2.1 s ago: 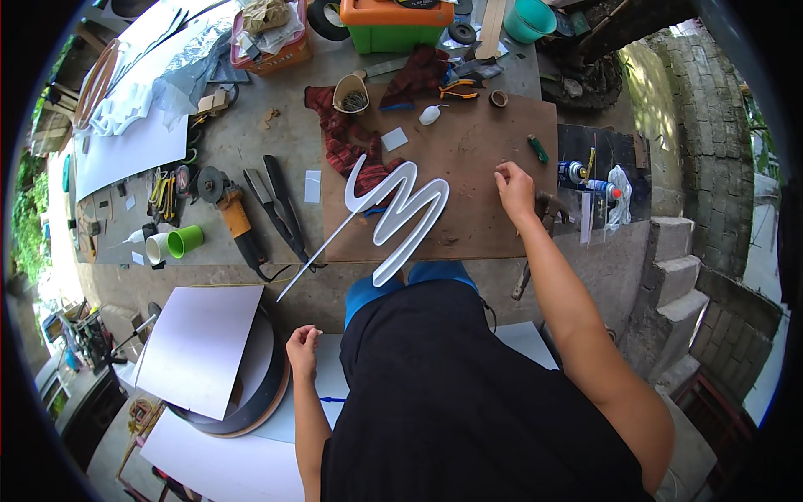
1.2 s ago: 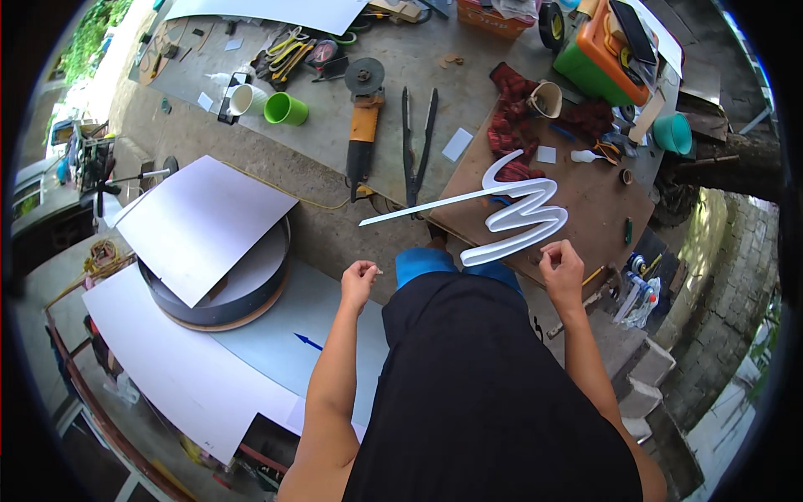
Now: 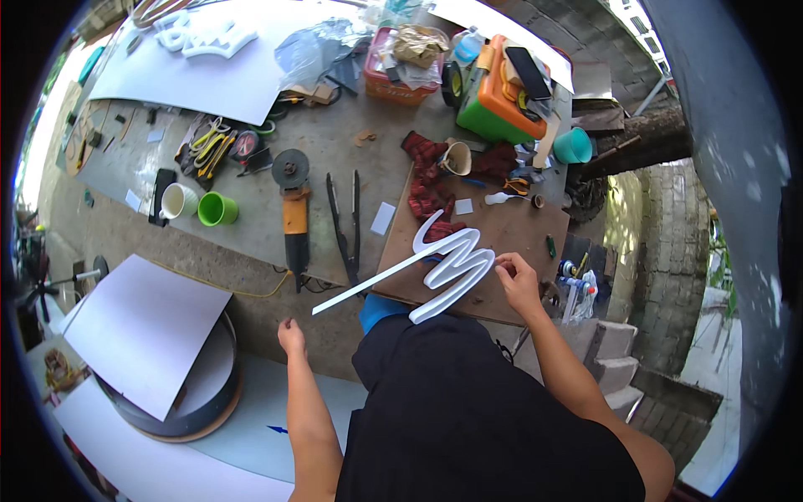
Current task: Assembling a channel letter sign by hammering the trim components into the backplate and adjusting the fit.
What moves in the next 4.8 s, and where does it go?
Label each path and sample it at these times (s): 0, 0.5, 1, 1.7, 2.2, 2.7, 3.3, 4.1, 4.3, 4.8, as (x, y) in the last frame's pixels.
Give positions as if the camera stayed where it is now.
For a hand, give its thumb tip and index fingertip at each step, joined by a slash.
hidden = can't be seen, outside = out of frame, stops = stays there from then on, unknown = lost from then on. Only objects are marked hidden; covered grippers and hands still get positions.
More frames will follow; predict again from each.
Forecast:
rusty claw hammer: (541, 305) (541, 305) (541, 305) (536, 309) (524, 317) stops
left hand: (292, 318)/(288, 316) (314, 338)/(313, 337) (345, 335)/(344, 335) (484, 269)/(483, 265) (457, 181)/(452, 177) (414, 156)/(405, 146) (473, 203)/(472, 201) (506, 238)/(508, 235) stops
right hand: (498, 267)/(498, 263) (475, 179)/(476, 173) (499, 273)/(496, 270) (532, 313)/(533, 309) (518, 331)/(523, 328) stops

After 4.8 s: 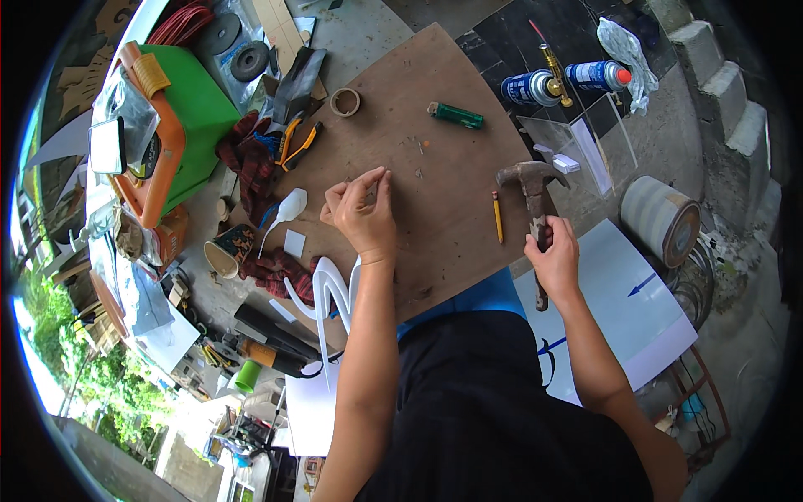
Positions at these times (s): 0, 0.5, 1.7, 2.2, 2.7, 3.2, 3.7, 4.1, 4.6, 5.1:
rusty claw hammer: (538, 213) (545, 216) (431, 211) (434, 210) (464, 211) (512, 239) (516, 227) (513, 241) (514, 236) (509, 229)
left hand: (388, 176)/(379, 171) (388, 175)/(380, 171) (399, 165)/(393, 164) (403, 165)/(396, 165) (404, 170)/(388, 164) (357, 276)/(346, 272) (242, 262)/(238, 256) (241, 243)/(230, 240) (220, 267)/(216, 263) (375, 261)/(360, 254)
right hand: (529, 239)/(544, 222) (536, 243)/(549, 227) (470, 214)/(446, 178) (475, 211)/(450, 175) (497, 218)/(477, 186) (525, 259)/(528, 229) (528, 243)/(532, 214) (523, 257)/(528, 228) (521, 251)/(526, 224) (515, 244)/(517, 220)

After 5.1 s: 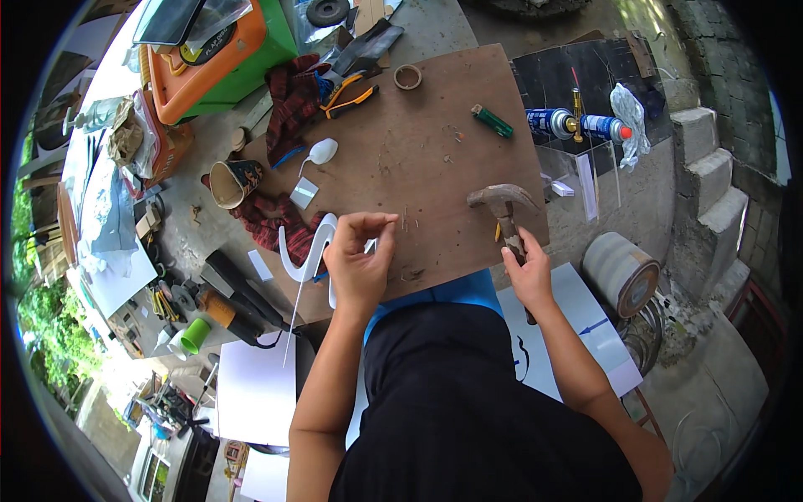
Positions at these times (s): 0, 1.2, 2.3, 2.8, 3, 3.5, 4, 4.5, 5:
rusty claw hammer: (508, 230) (501, 232) (496, 229) (469, 196) (457, 189) (458, 190) (492, 197) (469, 195) (471, 202)
left hand: (388, 226)/(378, 215) (404, 163)/(401, 155) (400, 168)/(398, 161) (411, 163)/(408, 157) (413, 162)/(411, 156) (416, 162)/(413, 156) (409, 174)/(399, 162) stops
right hand: (504, 248)/(510, 228) (497, 253)/(505, 229) (496, 250)/(503, 221) (478, 217)/(476, 180) (476, 211)/(465, 173) (479, 208)/(465, 174) (492, 217)/(493, 189) (477, 214)/(473, 180) (478, 222)/(473, 188)

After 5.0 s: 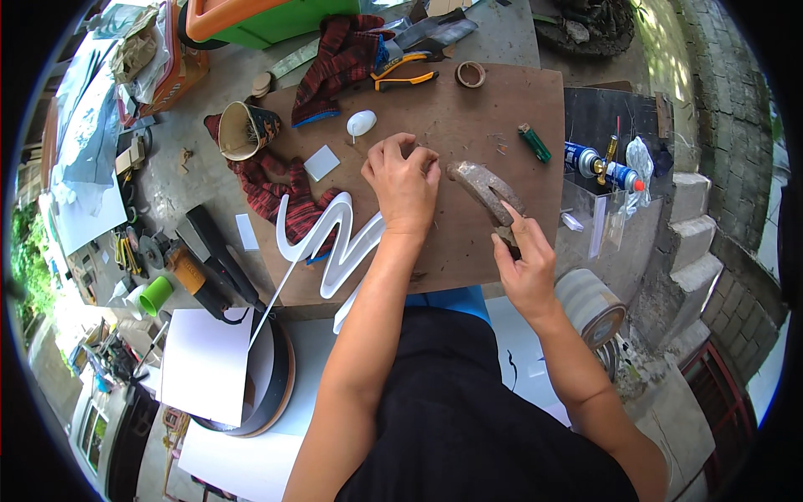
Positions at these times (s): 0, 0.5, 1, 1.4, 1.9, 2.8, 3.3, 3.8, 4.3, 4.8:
rusty claw hammer: (499, 216) (503, 255) (497, 248) stops
left hand: (431, 167)/(431, 159) (432, 172)/(430, 155) (452, 159)/(450, 151) (454, 153)/(452, 149) (452, 155)/(451, 150) (449, 167)/(449, 143) (433, 173)/(425, 136) (421, 176)/(409, 143) (434, 171)/(433, 152) (448, 166)/(445, 147)
right hand: (500, 237)/(506, 204) (497, 276)/(509, 254) (489, 268)/(502, 253) stops

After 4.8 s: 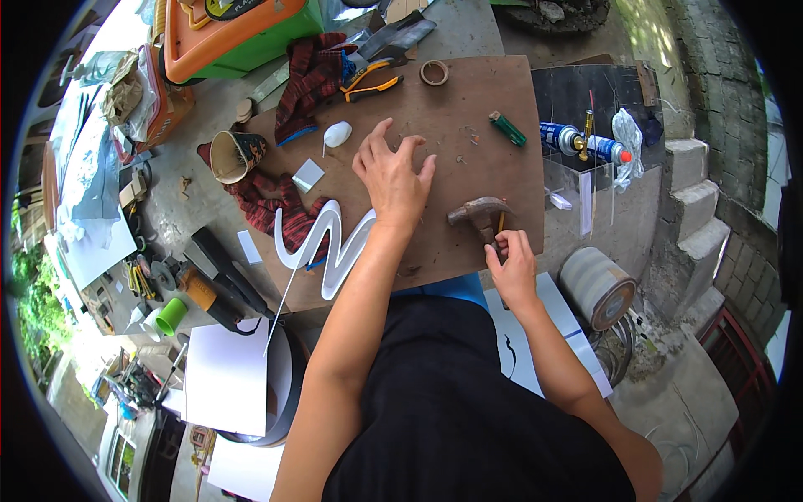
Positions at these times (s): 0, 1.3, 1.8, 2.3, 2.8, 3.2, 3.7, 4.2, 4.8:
rusty claw hammer: (488, 235) (523, 226) (521, 216) (521, 240) stops
left hand: (427, 163)/(421, 145) (311, 311)/(300, 303) (324, 300)/(313, 292) (317, 292)/(314, 283) (312, 299)/(309, 288) (300, 280)/(283, 265) (321, 258)/(313, 242) stops
right hand: (488, 248)/(500, 239) (509, 227)/(525, 217) (509, 219)/(525, 209) (487, 238)/(497, 232) (444, 276)/(452, 268) (446, 286)/(453, 279) stops

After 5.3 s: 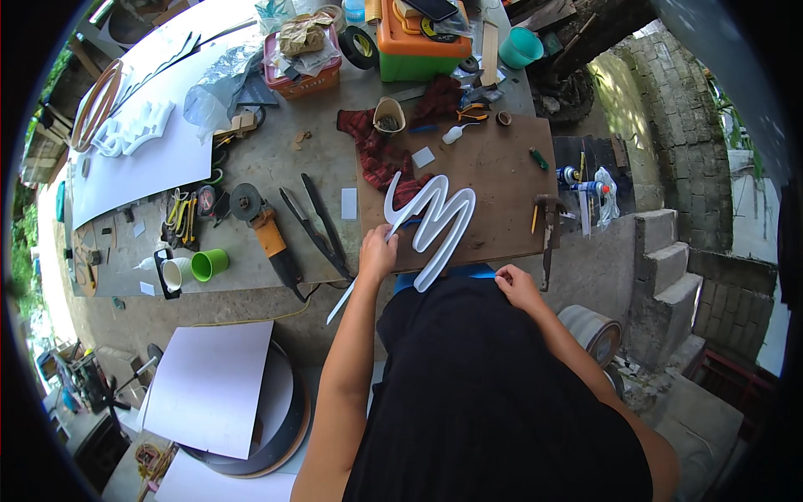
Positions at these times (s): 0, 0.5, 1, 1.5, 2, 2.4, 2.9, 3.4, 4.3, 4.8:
white M-shaped channel letter with trim strip: (433, 222) (433, 222) (433, 222) (433, 222) (433, 222) (433, 222) (433, 222) (431, 221) (482, 223) (451, 223)
red and black work glove with blue cuff: (383, 164) (383, 164) (383, 164) (383, 164) (383, 164) (383, 164) (383, 164) (383, 164) (385, 165) (369, 155)
left hand: (395, 236)/(388, 226) (384, 236)/(384, 222) (385, 237)/(389, 213) (382, 243)/(378, 221) (383, 242)/(378, 224) (384, 241)/(380, 225) (383, 240)/(380, 225) (383, 241)/(382, 227) (376, 174)/(374, 166) (364, 210)/(351, 200)

